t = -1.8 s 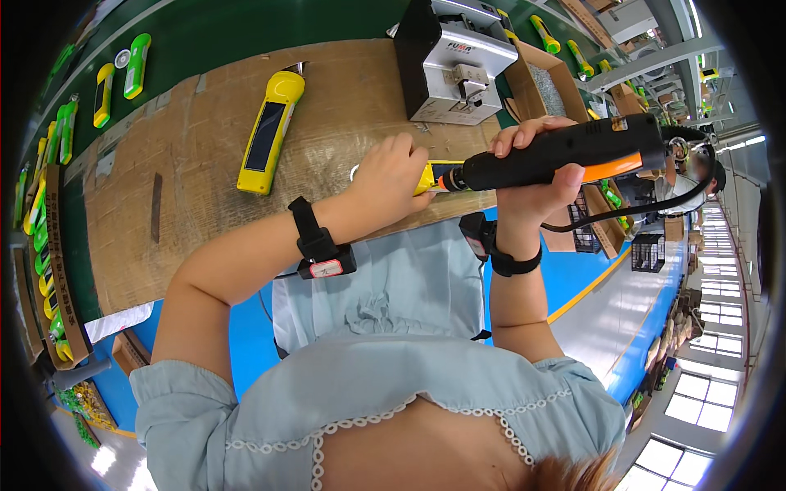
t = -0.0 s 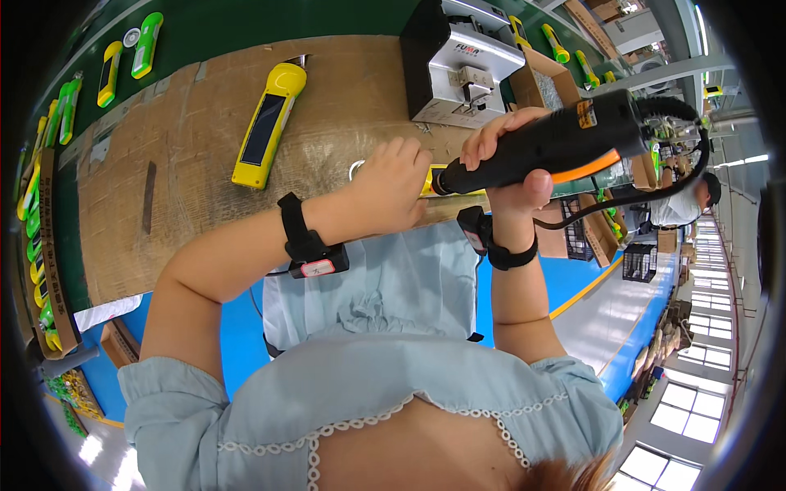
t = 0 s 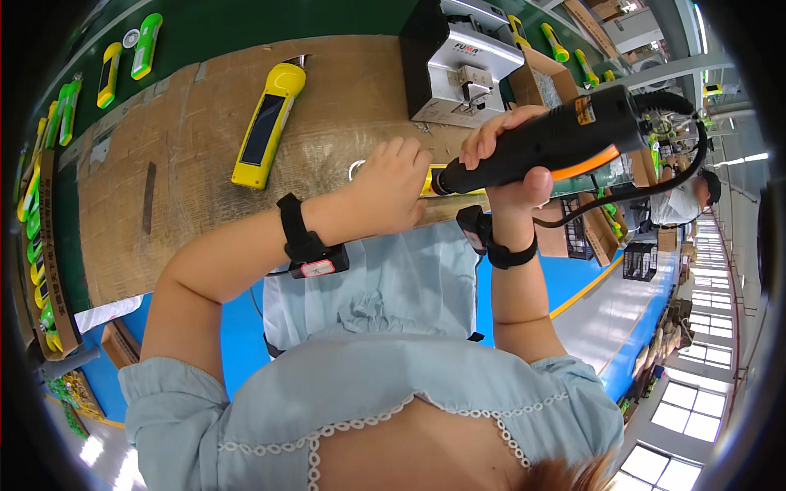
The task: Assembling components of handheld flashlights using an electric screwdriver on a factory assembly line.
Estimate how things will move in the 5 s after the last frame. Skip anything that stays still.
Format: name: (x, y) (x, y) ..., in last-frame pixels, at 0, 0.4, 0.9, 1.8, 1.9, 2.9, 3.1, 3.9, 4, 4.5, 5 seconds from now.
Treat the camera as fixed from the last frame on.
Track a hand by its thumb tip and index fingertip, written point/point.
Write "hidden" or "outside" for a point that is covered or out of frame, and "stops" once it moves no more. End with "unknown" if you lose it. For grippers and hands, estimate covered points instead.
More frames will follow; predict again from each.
black and orange electric screwdriver: (547, 142) (576, 149) (575, 51) (551, 108) (550, 108) (551, 115) (553, 117) (521, 104) (521, 100) (615, 164) (608, 137)
yellow and green solar flashlight: (430, 180) (433, 181) (431, 182) (426, 182) (425, 182) (432, 197) (434, 198) (429, 184) (426, 180) (343, 150) (410, 9)
yellow and green solar flashlight: (268, 124) (268, 124) (268, 124) (268, 124) (268, 124) (268, 124) (268, 124) (268, 124) (268, 124) (268, 124) (285, 97)
left hand: (417, 201)/(425, 165) (410, 200)/(417, 166) (388, 205)/(404, 170) (395, 198)/(396, 169) (395, 198)/(396, 169) (394, 204)/(405, 168) (396, 204)/(407, 168) (407, 196)/(409, 165) (403, 195)/(406, 165) (350, 181)/(320, 157) (294, 138)/(278, 103)
right hand: (542, 179)/(504, 120) (600, 181)/(557, 116) (570, 34)/(556, 32) (542, 114)/(517, 87) (540, 115)/(515, 87) (574, 128)/(511, 92) (571, 131)/(511, 94) (501, 125)/(482, 93) (503, 122)/(482, 91) (631, 201)/(582, 130) (601, 139)/(586, 109)

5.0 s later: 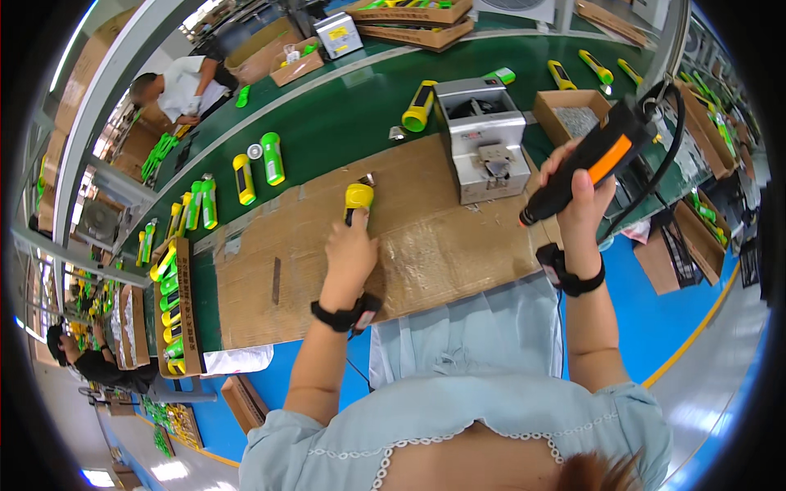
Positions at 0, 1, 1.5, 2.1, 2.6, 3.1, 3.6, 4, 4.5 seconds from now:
black and orange electric screwdriver: (589, 160) (550, 131) (546, 176) (528, 175) (529, 178) (537, 103) (534, 154) (526, 155) (508, 162)
yellow and green solar flashlight: (356, 211) (441, 249) stops
left hand: (376, 236)/(358, 213) (451, 260)/(437, 236) stops
right hand: (573, 169)/(566, 143) (537, 125)/(526, 116) (532, 185)/(518, 160) (504, 183)/(506, 167) (512, 181)/(509, 165) (515, 91)/(521, 91) (522, 155)/(510, 142) (506, 158)/(502, 145) (486, 175)/(489, 161)

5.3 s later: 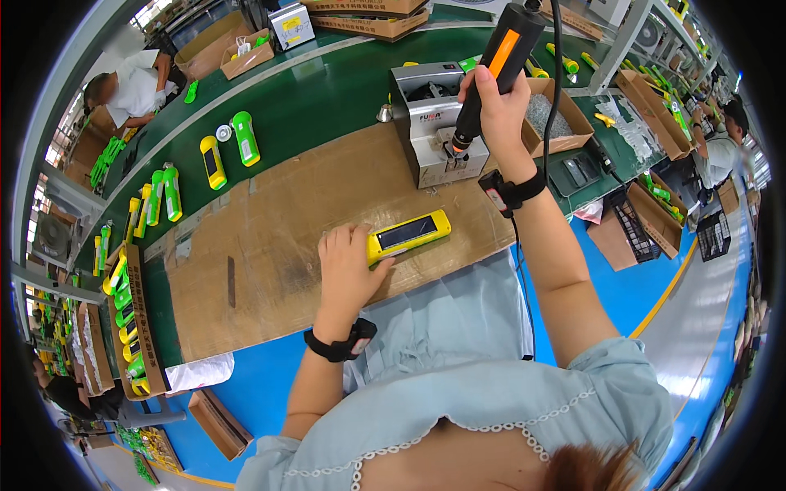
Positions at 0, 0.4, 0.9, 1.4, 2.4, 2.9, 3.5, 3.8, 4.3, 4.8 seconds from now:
black and orange electric screwdriver: (496, 71) (497, 96) (489, 73) (454, 177) (410, 171) (491, 141) (496, 77) (480, 112) (418, 151) (404, 150)
left hand: (387, 258)/(371, 226) (390, 255)/(375, 230) (390, 255)/(375, 229) (390, 255)/(375, 229) (391, 251)/(376, 227) (390, 263)/(380, 232) (369, 269)/(375, 232) stops
right hand: (471, 66)/(482, 66) (480, 84)/(475, 84) (463, 64)/(473, 66) (455, 190)/(430, 147) (380, 197)/(385, 172) (513, 162)/(460, 113) (478, 60)/(483, 64) (475, 94)/(458, 96) (399, 159)/(391, 141) (383, 160)/(380, 147)

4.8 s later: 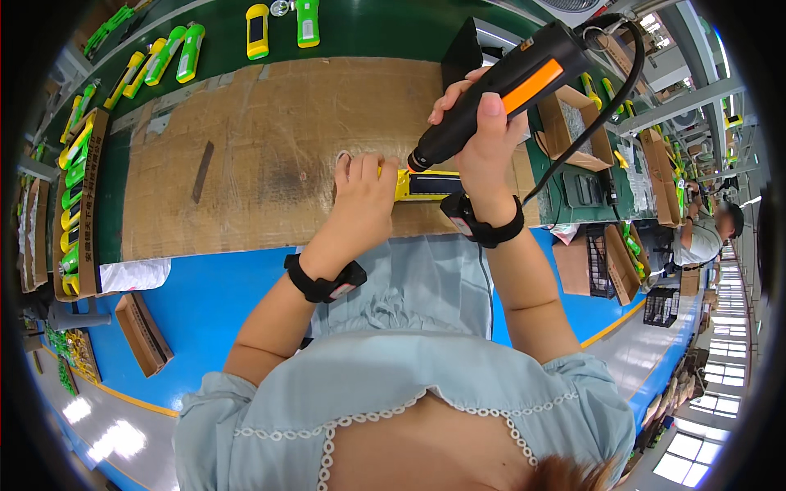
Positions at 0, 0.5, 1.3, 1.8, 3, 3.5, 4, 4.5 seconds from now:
black and orange electric screwdriver: (504, 95) (488, 88) (570, 125) (500, 99) (599, 105) (590, 76) (590, 73) (578, 73)
yellow and green solar flashlight: (409, 185) (413, 182) (395, 63) (428, 37) stops
yellow and green solar flashlight: (307, 21) (307, 21) (307, 21) (329, 4) (443, 163) (473, 185) (517, 210) (499, 235)
yellow and green solar flashlight: (257, 31) (257, 31) (257, 31) (277, 15) (276, 139) stops
left hand: (376, 200)/(394, 161) (378, 198)/(398, 159) (392, 114)/(364, 93) (314, 47)/(286, 38) (356, 219)/(379, 180) (405, 242)/(418, 220) (448, 215)/(439, 178) (444, 203)/(445, 172)
right hand: (484, 92)/(472, 78) (467, 98)/(446, 87) (566, 150)/(535, 106) (484, 140)/(464, 84) (588, 92)/(584, 77) (589, 62)/(577, 48) (579, 58)/(565, 52) (570, 56)/(564, 59)

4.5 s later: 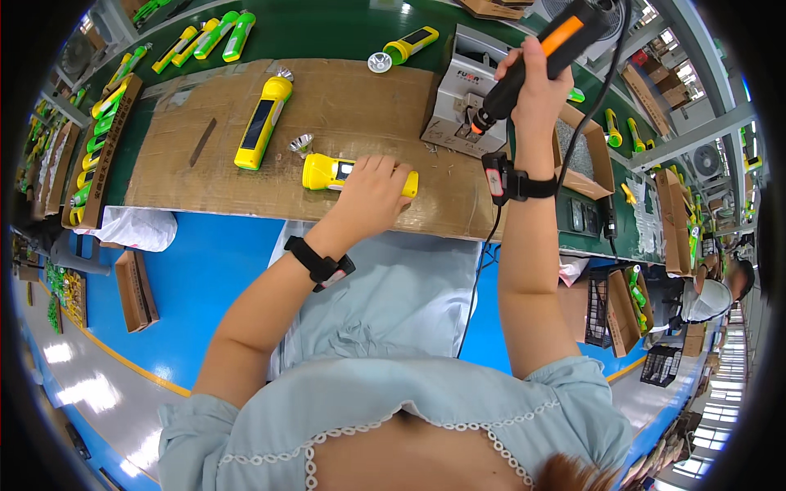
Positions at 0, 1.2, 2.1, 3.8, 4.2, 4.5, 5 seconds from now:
black and orange electric screwdriver: (542, 61) (486, 132) (546, 63) (498, 116) (496, 113) (487, 110) (480, 123)
yellow and green solar flashlight: (354, 176) (349, 172) (351, 179) (354, 191) stops
left hand: (408, 201)/(411, 169) (414, 201)/(413, 168) (413, 206)/(415, 177) (418, 215)/(419, 188) (418, 220)/(420, 191) (419, 216)/(419, 187) (423, 214)/(420, 184)
right hand: (527, 42)/(527, 49) (456, 132)/(465, 118) (533, 39)/(538, 52) (487, 106)/(476, 101) (488, 107)/(476, 101) (478, 106)/(466, 101) (465, 126)/(460, 114)

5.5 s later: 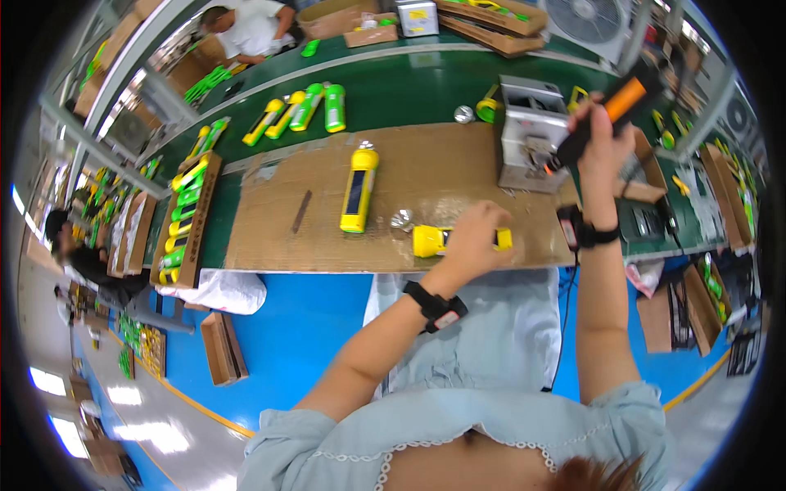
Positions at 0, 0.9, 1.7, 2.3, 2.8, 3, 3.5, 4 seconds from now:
black and orange electric screwdriver: (604, 117) (571, 120) (521, 170) (501, 165) (601, 103) (588, 105) (569, 136) (514, 151)
yellow and green solar flashlight: (456, 241) (478, 235) stops
left hand: (508, 248)/(506, 221) (467, 248)/(461, 222) (470, 246)/(461, 223) (460, 252)/(458, 220) (457, 252)/(461, 219) (455, 256)/(460, 222) (444, 255)/(459, 220) (448, 257)/(458, 220)
right hand: (593, 106)/(592, 103) (551, 110)/(550, 113) (486, 180)/(492, 164) (466, 185)/(480, 165) (572, 89)/(585, 94) (569, 92)/(576, 96) (548, 128)/(542, 125) (477, 157)/(491, 146)

